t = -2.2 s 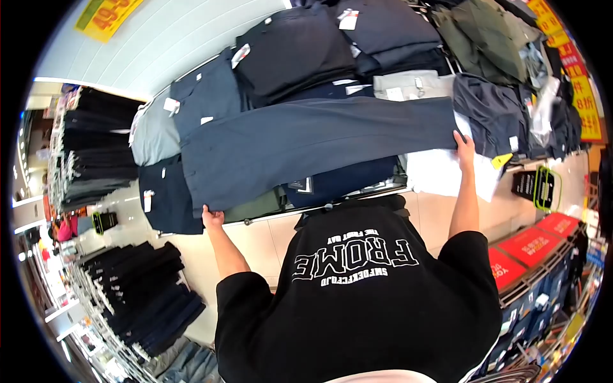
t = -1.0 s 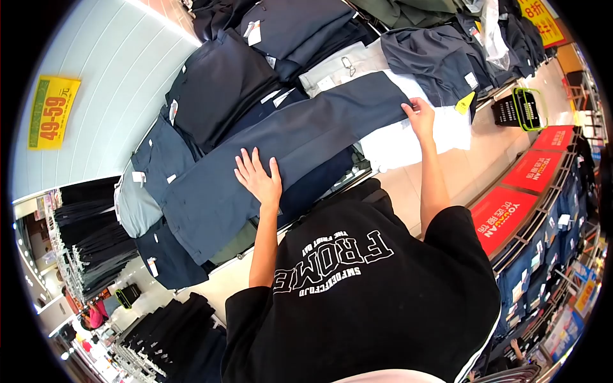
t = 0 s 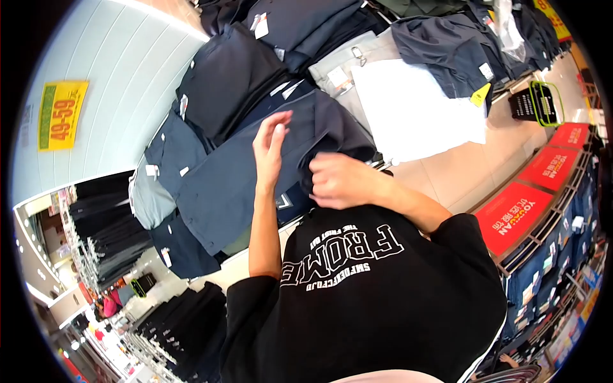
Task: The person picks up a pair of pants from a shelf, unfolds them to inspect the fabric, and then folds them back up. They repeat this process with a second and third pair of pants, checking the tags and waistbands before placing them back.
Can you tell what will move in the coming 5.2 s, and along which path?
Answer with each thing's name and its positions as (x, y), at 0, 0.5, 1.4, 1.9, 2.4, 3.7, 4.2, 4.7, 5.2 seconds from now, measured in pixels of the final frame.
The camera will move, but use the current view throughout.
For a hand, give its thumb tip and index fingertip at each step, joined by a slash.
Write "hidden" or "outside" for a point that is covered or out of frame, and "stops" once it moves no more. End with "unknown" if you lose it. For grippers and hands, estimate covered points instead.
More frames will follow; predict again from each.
dark blue-gray trousers: (249, 168) (244, 175) (236, 180) (244, 176) (242, 177) (280, 150) (250, 179) (246, 180) (264, 154)
left hand: (283, 125)/(286, 114) (330, 174)/(337, 162) (314, 124)/(312, 111) (377, 171)/(343, 122) (315, 115)/(312, 100) (296, 147)/(276, 133) (225, 228)/(224, 244) (201, 239)/(206, 233) (269, 183)/(255, 170)
right hand: (317, 200)/(333, 192) (314, 225)/(323, 219) (362, 150)/(384, 152) (370, 108)/(384, 121) (387, 111)/(405, 116) (385, 96)/(392, 83) (369, 124)/(376, 118) stops

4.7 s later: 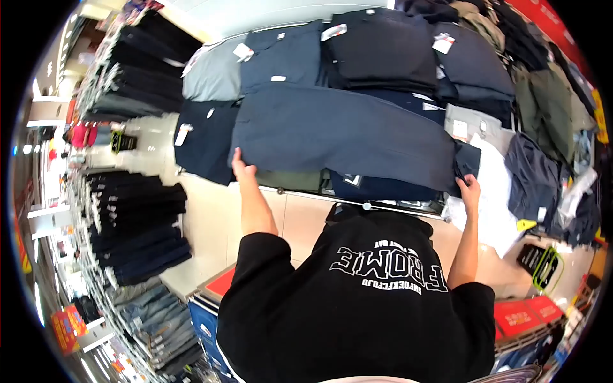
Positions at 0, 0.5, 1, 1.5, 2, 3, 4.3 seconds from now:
dark blue-gray trousers: (333, 134) (381, 131) (379, 137) (386, 141) (381, 137) (374, 123) (370, 119)
left hand: (236, 146)/(242, 145) (391, 159)/(391, 140) (403, 195)/(412, 176) (423, 165)/(418, 133) (392, 168)/(390, 151) (404, 163)/(405, 154) (395, 161)/(397, 151)
right hand: (458, 178)/(463, 183) (458, 178)/(464, 183) (459, 179)/(464, 182) (472, 174)/(480, 176) (451, 169)/(453, 167) (384, 111)/(387, 108) (365, 143)/(355, 121)

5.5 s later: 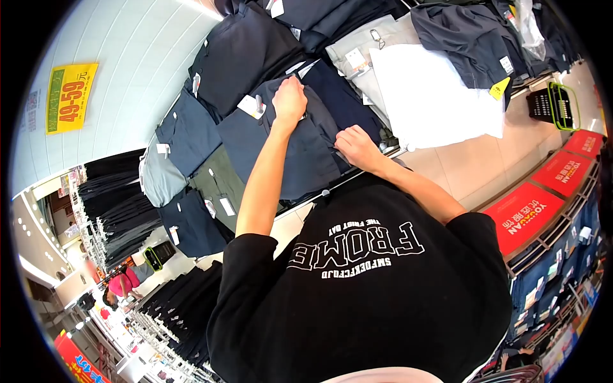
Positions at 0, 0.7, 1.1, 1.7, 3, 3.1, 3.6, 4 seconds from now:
dark blue-gray trousers: (283, 146) (275, 140) (276, 137) (287, 140) (279, 128) (273, 132) (303, 126) (299, 123)
left hand: (301, 85)/(297, 85) (322, 148)/(309, 155) (306, 142)/(301, 149) (259, 145)/(264, 152) (256, 155)/(260, 166) (254, 154)/(259, 165) (322, 137)/(316, 145) (318, 133)/(313, 142)
right hand: (338, 148)/(342, 145) (336, 151)/(330, 144) (332, 143)/(341, 141) (268, 140)/(259, 125) (267, 162)/(263, 159) (284, 134)/(275, 128) (440, 78)/(449, 82) (436, 64)/(440, 85)

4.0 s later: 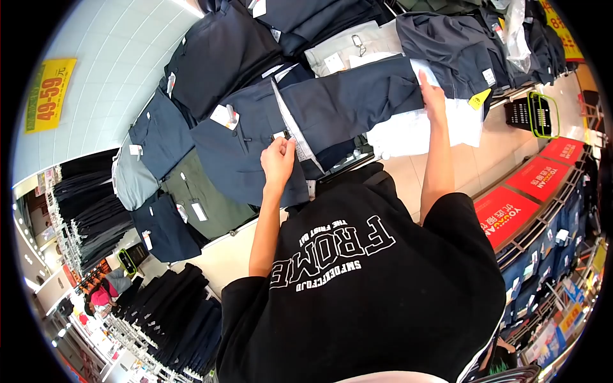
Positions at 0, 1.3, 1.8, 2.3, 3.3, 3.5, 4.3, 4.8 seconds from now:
dark blue-gray trousers: (273, 129) (271, 133) (271, 130) (269, 128) (264, 139) (261, 142) (231, 152) (237, 148)
left hand: (292, 141)/(287, 150) (289, 136)/(289, 150) (288, 136)/(289, 149) (289, 136)/(289, 150) (301, 158)/(287, 156) (282, 156)/(276, 164) (260, 135)/(256, 148) (277, 121)/(271, 128)
right hand: (417, 73)/(419, 94) (414, 62)/(412, 66) (423, 96)/(427, 99) (409, 86)/(421, 88) (357, 96)/(365, 92) (331, 109)/(332, 102) (237, 140)/(232, 130) (256, 144)/(249, 139)

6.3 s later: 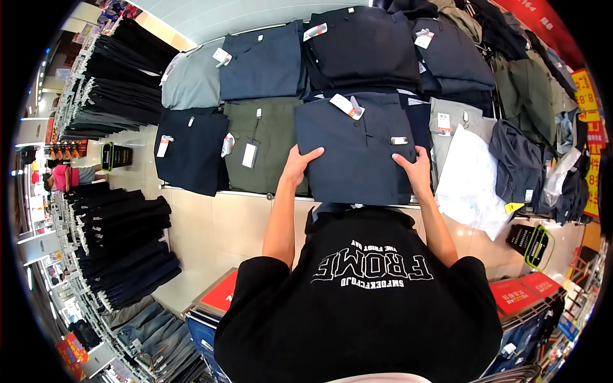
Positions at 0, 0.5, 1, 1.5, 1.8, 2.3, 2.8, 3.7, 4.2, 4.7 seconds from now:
dark blue-gray trousers: (356, 148) (381, 137) (379, 145) (380, 145) (381, 149) (377, 160) (380, 159) (404, 190) (376, 153) (376, 153)
left hand: (321, 148)/(317, 142) (344, 171)/(342, 162) (332, 154)/(321, 148) (342, 145)/(324, 142) (346, 151)/(342, 143) (342, 164)/(338, 156) (347, 139)/(345, 135) (380, 225)/(388, 203) (337, 132)/(327, 126) (312, 167)/(313, 168)
right hand: (398, 155)/(411, 147) (430, 112)/(434, 100) (425, 162)/(439, 161) (422, 165)/(431, 166) (426, 163)/(426, 160) (427, 157)/(425, 154) (428, 154)/(428, 151) (436, 189)/(432, 176) (424, 138)/(435, 133) (393, 158)/(408, 142)

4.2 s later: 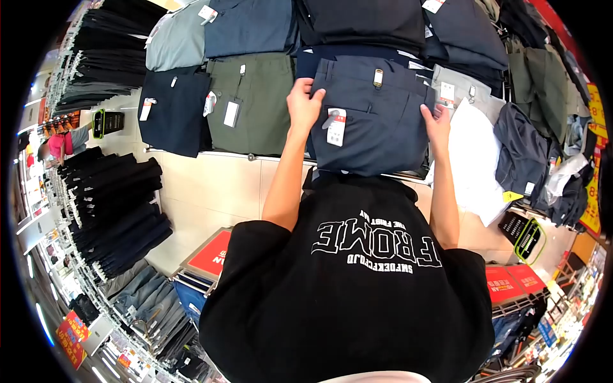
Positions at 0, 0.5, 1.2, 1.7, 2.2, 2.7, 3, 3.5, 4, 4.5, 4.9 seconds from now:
left hand: (324, 90)/(313, 83) (297, 127)/(299, 128) (305, 128)/(299, 126) (306, 128)/(301, 124) (341, 115)/(326, 98) (359, 61)/(349, 41) outside outside (325, 79)/(316, 75) (332, 97)/(313, 87) (350, 99)/(338, 90)
right hand: (424, 106)/(437, 103) (386, 124)/(405, 108) unknown

